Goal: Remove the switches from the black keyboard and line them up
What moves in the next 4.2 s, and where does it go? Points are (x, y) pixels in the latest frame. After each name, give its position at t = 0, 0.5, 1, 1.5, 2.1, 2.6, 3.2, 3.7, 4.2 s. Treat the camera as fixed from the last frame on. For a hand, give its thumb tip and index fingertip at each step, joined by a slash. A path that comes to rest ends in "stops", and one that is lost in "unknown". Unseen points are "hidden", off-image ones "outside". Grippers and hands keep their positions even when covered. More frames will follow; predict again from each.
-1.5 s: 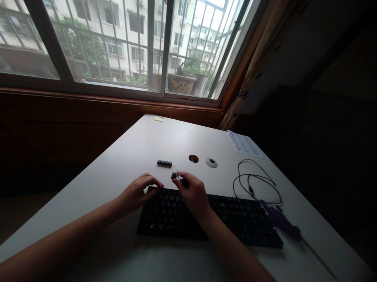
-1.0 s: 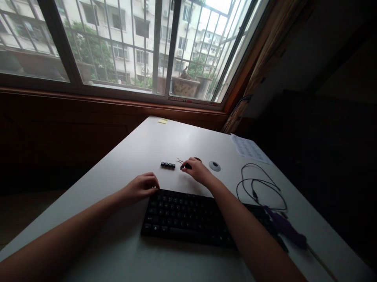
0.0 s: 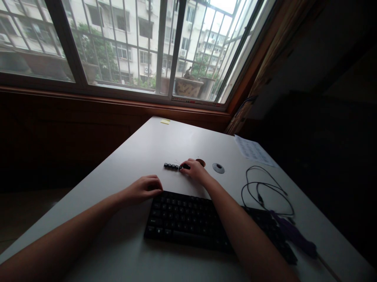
wire keycap puller with black handle: (186, 166) (186, 166) (186, 165) (186, 166) (197, 181) (196, 189) (209, 184) (205, 185) (194, 189)
black keycap: hidden hidden hidden hidden hidden hidden (197, 192) (192, 196) (176, 197)
left hand: (162, 192)/(163, 193) (162, 191)/(163, 193) (162, 191)/(163, 193) (162, 191)/(163, 193) (163, 191)/(163, 193) (163, 191)/(163, 193) (163, 191)/(162, 194) (164, 190)/(165, 191) (170, 199)/(175, 189)
right hand: (181, 171)/(180, 168) (181, 171)/(180, 167) (181, 170)/(180, 167) (181, 169)/(180, 165) (196, 176)/(191, 177) (191, 192)/(190, 192) (201, 187)/(201, 189) (199, 188)/(199, 188) (187, 193)/(187, 191)

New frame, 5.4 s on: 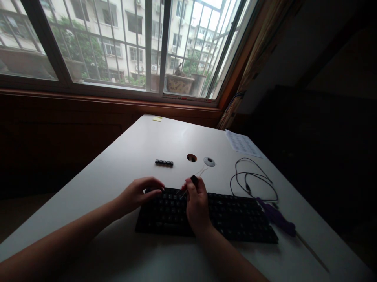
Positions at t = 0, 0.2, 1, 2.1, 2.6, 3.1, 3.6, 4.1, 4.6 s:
wire keycap puller with black handle: (194, 181) (194, 181) (174, 192) (191, 162) (183, 160) stops
black keycap: (162, 190) (158, 181) (162, 189) (183, 165) (177, 165) stops
left hand: (161, 193)/(163, 190) (157, 179)/(157, 180) (160, 186)/(155, 189) (156, 190)/(158, 189) stops
right hand: (190, 180)/(188, 185) (189, 181)/(186, 184) (163, 195)/(162, 190) (184, 167)/(184, 164) (178, 165)/(178, 163) stops

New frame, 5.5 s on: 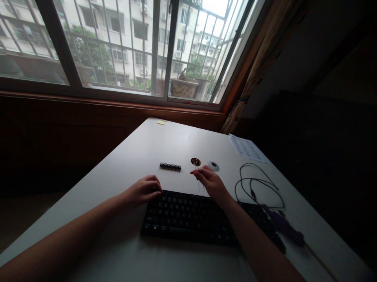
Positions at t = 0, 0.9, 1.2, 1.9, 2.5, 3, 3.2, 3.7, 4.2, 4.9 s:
wire keycap puller with black handle: (197, 174) (193, 188) (198, 187) stops
right hand: (196, 173)/(191, 173) (189, 192)/(190, 194) (193, 189)/(193, 194) (192, 188)/(194, 194) (191, 191)/(195, 198) stops

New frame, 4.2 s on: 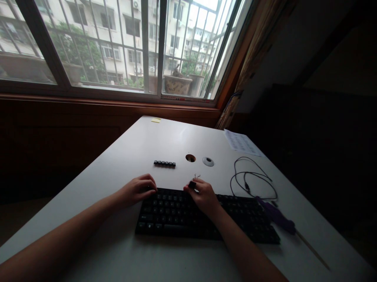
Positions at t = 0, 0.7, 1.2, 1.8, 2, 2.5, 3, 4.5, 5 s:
wire keycap puller with black handle: (192, 185) (191, 184) (192, 186) (194, 187) (193, 187) (192, 186) (194, 185) (185, 194) (185, 191)
left hand: (155, 192)/(157, 193) (155, 192)/(157, 193) (155, 191)/(157, 193) (155, 192)/(159, 193) (157, 195)/(166, 190) (159, 200)/(170, 195) (159, 200)/(171, 195) (166, 198)/(169, 194) (164, 201)/(168, 195)
right hand: (186, 188)/(187, 192) (185, 188)/(187, 193) (186, 189)/(186, 193) (186, 189)/(185, 192) (185, 189)/(185, 193) (186, 187)/(186, 194) (187, 187)/(186, 192) (172, 198)/(172, 196) (173, 198)/(172, 196)

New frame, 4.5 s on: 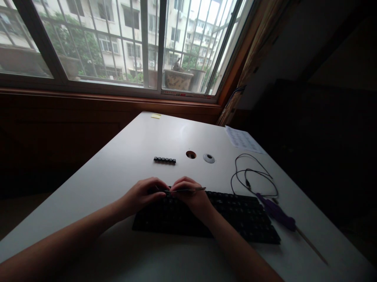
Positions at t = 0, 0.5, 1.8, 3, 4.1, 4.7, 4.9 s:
wire keycap puller with black handle: (185, 190) (185, 188) (188, 186) (192, 189) (181, 206) (183, 198) (186, 195)
black keycap: hidden hidden (164, 192) (159, 181) (166, 194) (173, 189) (172, 186)
left hand: (165, 195)/(168, 191) (164, 197)/(167, 191) (163, 198)/(163, 189) (157, 179)/(158, 180) (162, 190)/(163, 193) (144, 177)/(149, 176) (143, 178)/(149, 178)
right hand: (172, 194)/(172, 193) (172, 195)/(172, 193) (176, 192)/(176, 192) (188, 192)/(183, 190) (172, 200)/(168, 194) (176, 193)/(173, 187) (177, 192)/(174, 186)

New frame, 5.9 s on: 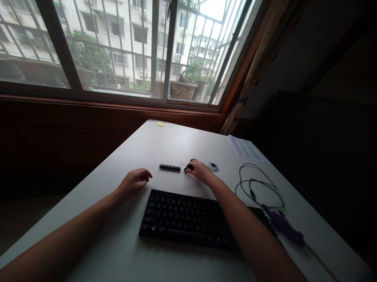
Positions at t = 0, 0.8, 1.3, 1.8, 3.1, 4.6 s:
wire keycap puller with black handle: (190, 167) (189, 167) (189, 167) (189, 167) (288, 208) (273, 208)
right hand: (187, 171)/(186, 169) (185, 171)/(184, 168) (184, 171)/(183, 168) (184, 171)/(183, 168) (286, 200)/(279, 199) (270, 197)/(266, 197)

